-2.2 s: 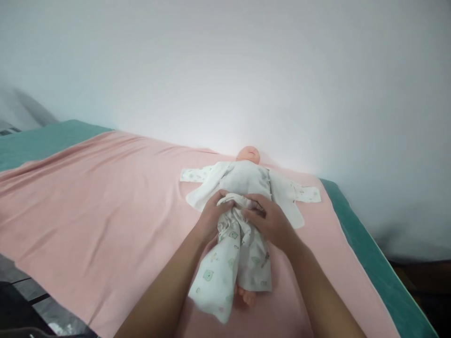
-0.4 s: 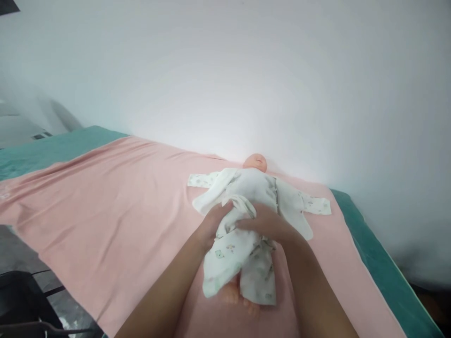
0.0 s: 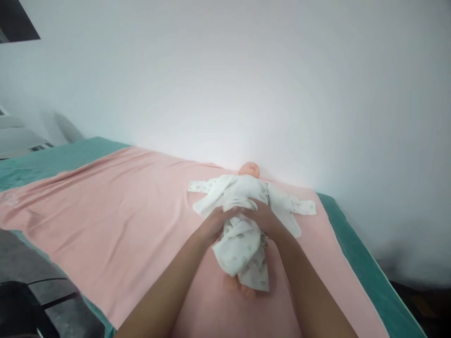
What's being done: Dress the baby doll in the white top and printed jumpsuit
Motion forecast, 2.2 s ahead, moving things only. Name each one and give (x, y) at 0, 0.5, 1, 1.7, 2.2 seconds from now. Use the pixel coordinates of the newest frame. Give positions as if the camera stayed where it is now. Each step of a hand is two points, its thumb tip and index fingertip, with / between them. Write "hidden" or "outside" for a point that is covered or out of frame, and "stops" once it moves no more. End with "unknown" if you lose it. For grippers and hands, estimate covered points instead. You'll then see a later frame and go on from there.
white printed baby pants: (241, 244) (243, 252) (243, 268) (236, 263) (236, 250)
left hand: (238, 209)/(244, 210) (228, 228)/(241, 224) (227, 293)/(233, 272) (212, 272)/(220, 273) (216, 224)/(218, 223)
right hand: (240, 209)/(238, 201) (237, 230)/(238, 227) unknown

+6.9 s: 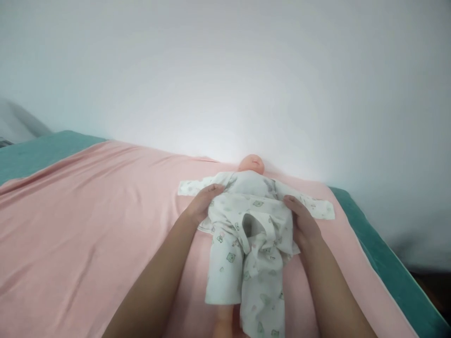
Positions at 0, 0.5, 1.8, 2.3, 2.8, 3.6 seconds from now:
white printed baby pants: (249, 252) (248, 255) (252, 251) (250, 254) (248, 257) (250, 241)
left hand: (225, 188)/(221, 193) (218, 211)/(220, 207) (231, 210)/(237, 200) (223, 196)/(228, 190) (248, 207)/(245, 205) (242, 178)/(239, 183)
right hand: (282, 198)/(284, 203) (279, 219)/(278, 216) (271, 208)/(268, 200) (279, 201)/(280, 199) (259, 208)/(262, 207) (274, 184)/(276, 189)

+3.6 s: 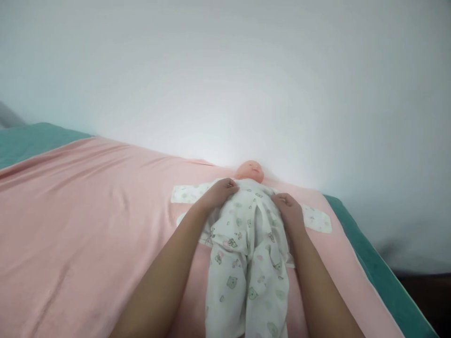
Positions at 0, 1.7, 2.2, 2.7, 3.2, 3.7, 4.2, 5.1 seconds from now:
white printed baby pants: (249, 253) (256, 257) (256, 260) (251, 264) (251, 261) (250, 256) (252, 256) (249, 252)
left hand: (242, 186)/(238, 190) (240, 203)/(243, 198) (240, 204)/(241, 200) (232, 198)/(239, 201) (231, 205)/(235, 204) (239, 193)/(239, 194) (238, 183)/(238, 185) (238, 178)/(236, 181)

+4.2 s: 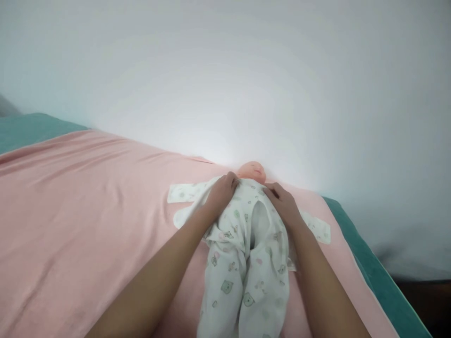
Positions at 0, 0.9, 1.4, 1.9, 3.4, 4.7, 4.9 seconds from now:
white printed baby pants: (247, 255) (246, 253) (245, 259) (243, 257) (240, 261) (248, 259) (248, 273)
left hand: (236, 180)/(236, 182) (236, 177)/(234, 179) (232, 180)/(239, 179) (217, 205)/(224, 202) outside outside outside
right hand: (265, 188)/(265, 194) (260, 184)/(265, 190) (267, 192)/(260, 188) (291, 222)/(284, 212) outside outside outside

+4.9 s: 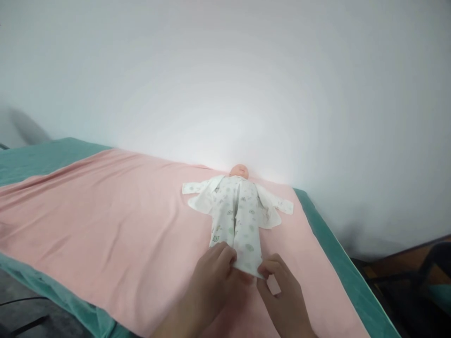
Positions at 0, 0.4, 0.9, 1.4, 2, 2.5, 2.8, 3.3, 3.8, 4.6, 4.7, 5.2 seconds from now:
left hand: (228, 264)/(230, 269) (206, 238)/(210, 237) (215, 215)/(223, 217) (228, 222)/(231, 218) (212, 220)/(214, 227) (210, 223)/(212, 229) (200, 212)/(204, 213) (196, 211)/(195, 207) stops
right hand: (262, 274)/(260, 276) (257, 247)/(256, 254) (248, 216)/(243, 215) (250, 225)/(242, 221) (256, 229)/(251, 229) (262, 233)/(255, 233) (266, 225)/(264, 225) (265, 224)/(272, 220) (284, 221)/(289, 213) (281, 207)/(276, 209) (273, 198)/(269, 205) (253, 219)/(245, 205)

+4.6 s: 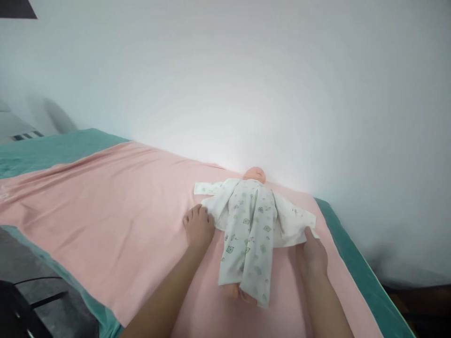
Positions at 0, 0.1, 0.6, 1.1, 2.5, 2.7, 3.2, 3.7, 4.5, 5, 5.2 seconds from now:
left hand: (207, 214)/(208, 210) (208, 214)/(208, 209) (207, 214)/(208, 209) (208, 213)/(209, 208) (254, 176)/(254, 181) (258, 178)/(257, 182) (260, 177)/(261, 179) (259, 181)/(256, 177) (258, 176)/(258, 183) stops
right hand: (306, 221)/(298, 223) (298, 211)/(291, 217) (273, 233)/(265, 215) (281, 209)/(278, 202) (264, 181)/(260, 181) (264, 181)/(258, 182) (264, 178)/(260, 177) (259, 180)/(259, 181) (263, 182)/(261, 183) (262, 181)/(258, 183) (261, 180)/(257, 182)

